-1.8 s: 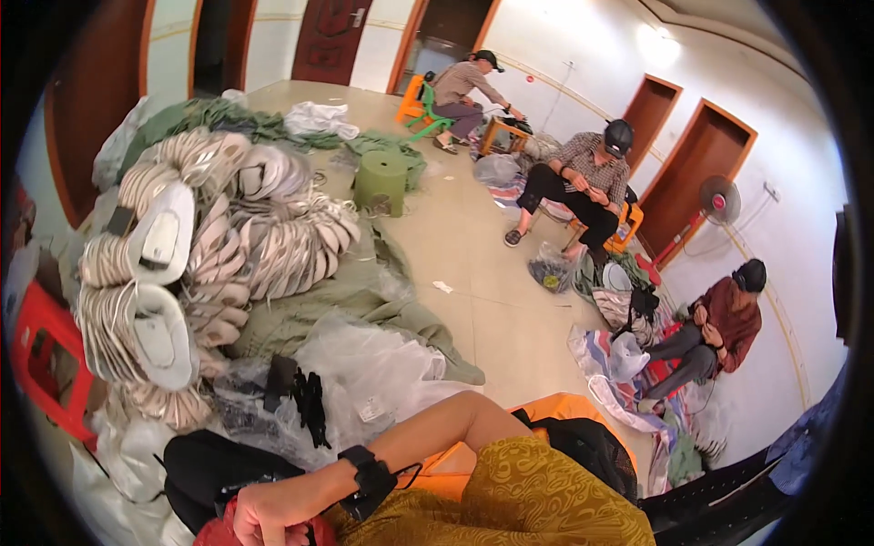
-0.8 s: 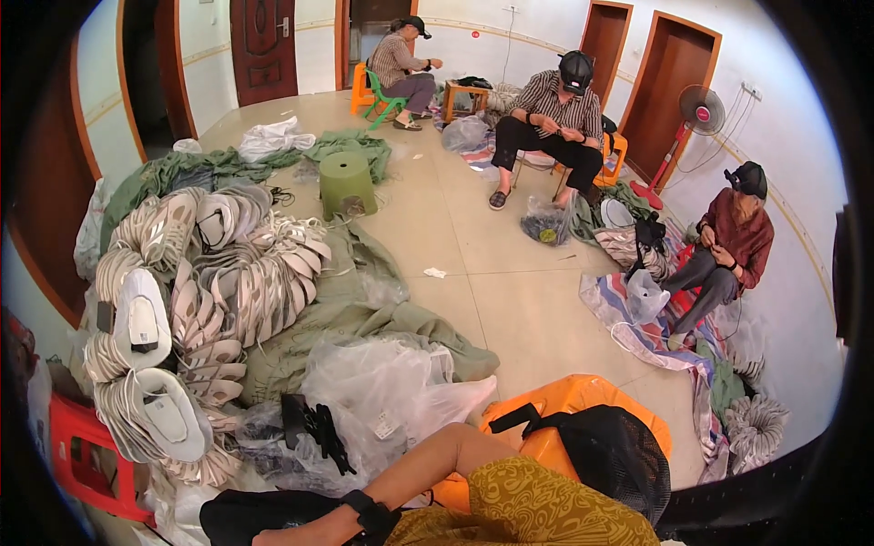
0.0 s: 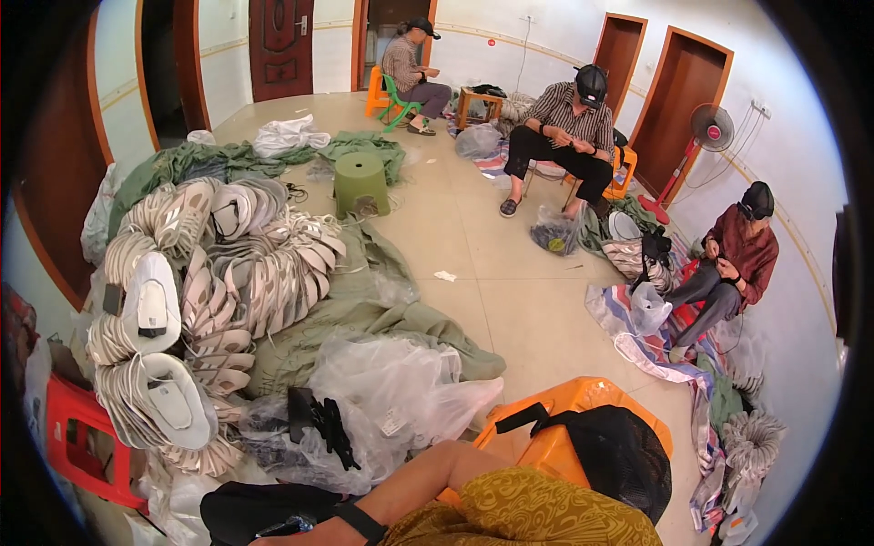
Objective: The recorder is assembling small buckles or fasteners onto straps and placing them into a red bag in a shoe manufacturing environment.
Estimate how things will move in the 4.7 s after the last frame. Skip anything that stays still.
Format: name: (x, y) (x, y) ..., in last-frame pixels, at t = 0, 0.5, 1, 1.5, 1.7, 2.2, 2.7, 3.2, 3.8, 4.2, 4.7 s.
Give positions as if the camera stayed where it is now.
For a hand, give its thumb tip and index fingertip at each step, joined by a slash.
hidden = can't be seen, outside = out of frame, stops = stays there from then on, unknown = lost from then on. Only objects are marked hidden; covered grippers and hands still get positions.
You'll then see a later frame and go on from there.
black strap with metal buckle: hidden hidden hidden hidden hidden hidden hidden outside outside (327, 516) (335, 448)

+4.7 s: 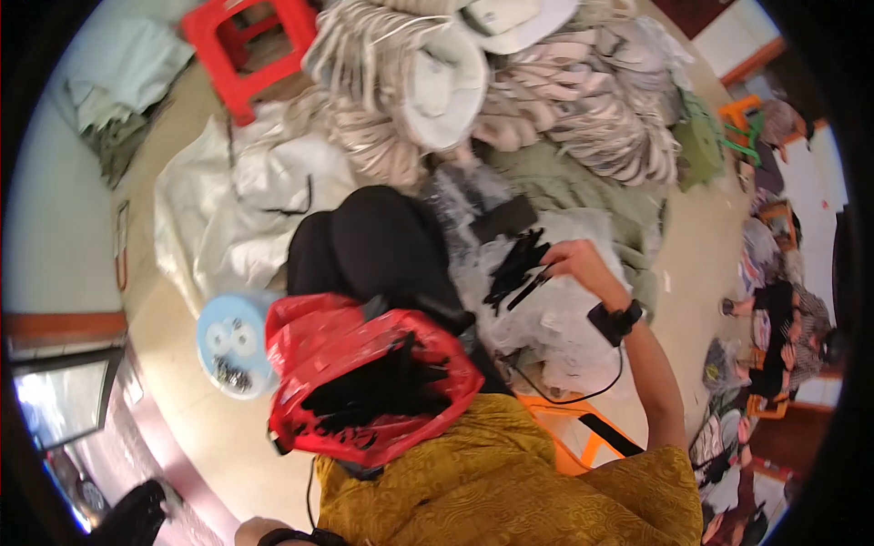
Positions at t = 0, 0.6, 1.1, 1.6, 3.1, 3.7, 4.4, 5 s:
black strap: hidden hidden (406, 407) (408, 417) hidden hidden (424, 388) (420, 388)
left hand: outside (396, 510)/(403, 503) (376, 412)/(388, 392) (391, 427)/(395, 406) (361, 375)/(362, 374) (346, 371)/(358, 352) (285, 410)/(292, 406) (233, 362)/(228, 361)
right hand: (551, 273)/(548, 267) (422, 393)/(418, 381) (466, 408)/(433, 398) (448, 429)/(433, 403) (385, 408)/(400, 379) (363, 391)/(362, 361) (432, 406)/(444, 387) (422, 403)/(433, 383)

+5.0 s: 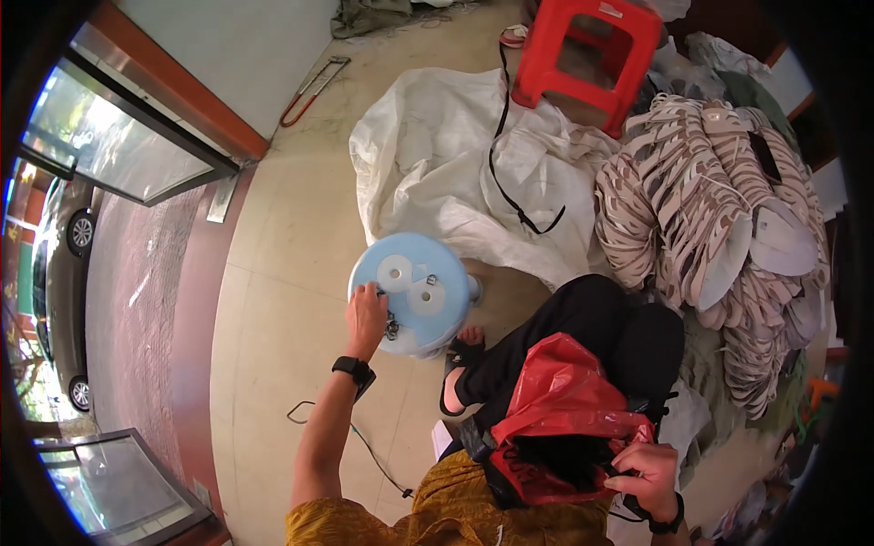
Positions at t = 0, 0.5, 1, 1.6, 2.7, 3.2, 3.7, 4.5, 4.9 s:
black strap: (610, 472) (596, 475) (602, 477) (635, 472) (654, 473) (661, 476) (648, 484) (633, 492) (650, 486)
small metal buckle: hidden hidden (365, 285) (629, 436) (663, 463) (658, 468) (653, 489) (643, 496) hidden
left hand: (381, 297)/(375, 290) (367, 290)/(368, 291) (360, 287)/(363, 277) (623, 431)/(629, 425) (664, 452)/(666, 452) (655, 471)/(676, 452) (637, 494)/(660, 473) (629, 506)/(651, 485) (654, 497)/(675, 480)
right hand: (604, 483)/(622, 474) (594, 484)/(607, 474) (598, 486)/(613, 475) (627, 490)/(642, 471) (640, 488)/(664, 456) (650, 484)/(668, 456) (649, 498)/(668, 483) (645, 499)/(648, 490) (649, 483)/(651, 474)

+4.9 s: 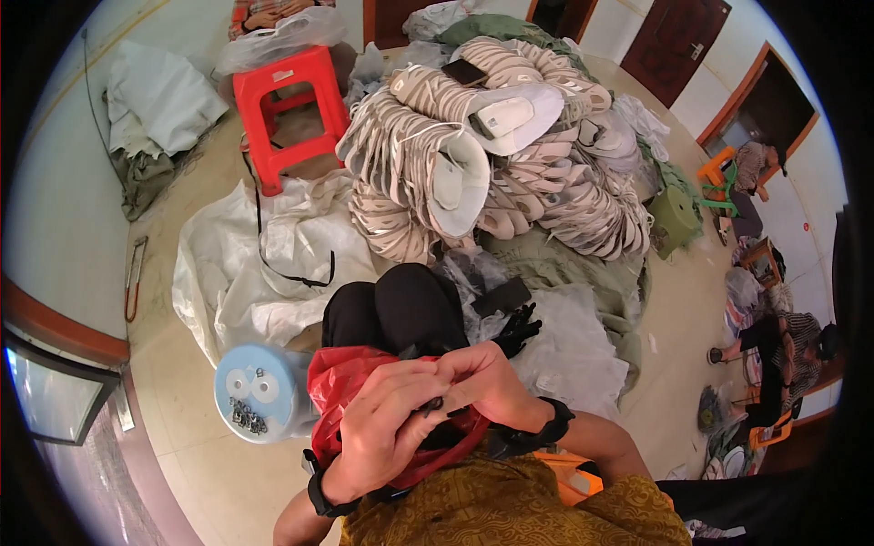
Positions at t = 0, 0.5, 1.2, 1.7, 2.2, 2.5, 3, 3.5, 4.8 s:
black strap: (430, 405) (437, 411) (447, 418) (450, 412) (465, 430) (473, 457) (477, 458) hidden hidden
left hand: (446, 412)/(440, 385) (419, 403)/(421, 381) (463, 425)/(456, 398) (462, 427)/(445, 399) (458, 435)/(456, 417) (467, 457)/(462, 444) (473, 460)/(473, 444) (457, 448)/(463, 430) (454, 457)/(456, 431)
right hand: (436, 404)/(435, 395) (417, 406)/(441, 394) (461, 419)/(473, 407) (470, 410)/(478, 398) (472, 442)/(490, 421) (480, 472)/(502, 443) (487, 482)/(513, 443) (481, 462)/(505, 433) (452, 452)/(454, 449)

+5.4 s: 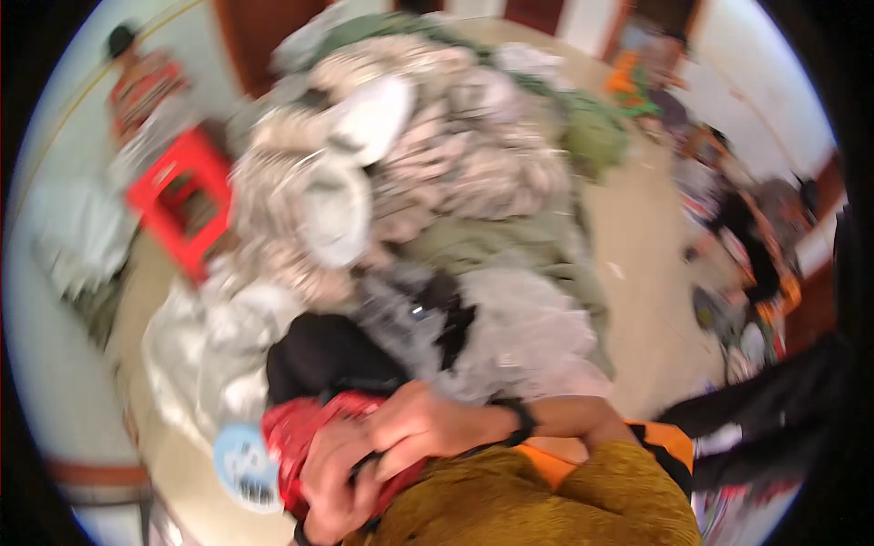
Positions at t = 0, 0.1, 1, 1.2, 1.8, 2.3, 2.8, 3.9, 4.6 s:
black strap: (363, 465) (373, 439) (340, 443) (343, 442) (349, 440) (320, 428) (329, 419) (340, 430) (343, 423)
small metal buckle: hidden hidden hidden (331, 447) (335, 441) (311, 433) (318, 423) (326, 428) (330, 427)
left hand: (369, 459)/(360, 442) (372, 450)/(371, 431) (335, 456)/(316, 433) (335, 454)/(323, 434) (335, 451)/(332, 431) (312, 446)/(305, 419) (319, 435)/(314, 409) (328, 437)/(324, 413) (334, 437)/(328, 415)
right hand: (386, 474)/(401, 452) (394, 463)/(408, 438) (357, 467)/(366, 438) (355, 466)/(367, 436) (356, 463)/(371, 437) (329, 452)/(346, 427) (337, 440)/(352, 418) (345, 453)/(360, 428) (353, 447)/(365, 418)

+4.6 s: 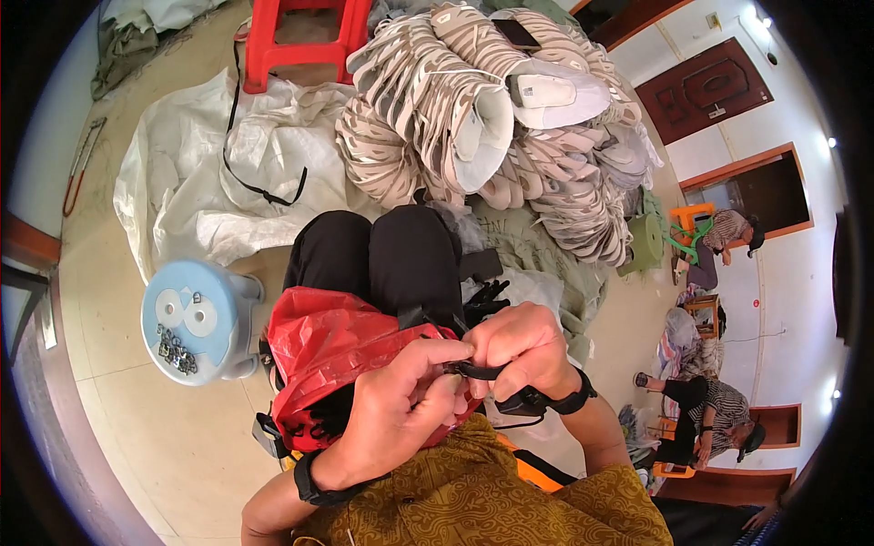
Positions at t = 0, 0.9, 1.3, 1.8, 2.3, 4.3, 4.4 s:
right hand: (489, 405)/(504, 376) (476, 415)/(498, 386) (475, 414)/(497, 389) (475, 418)/(495, 390) (476, 410)/(488, 385) (474, 399)/(481, 380) (475, 398)/(481, 380)

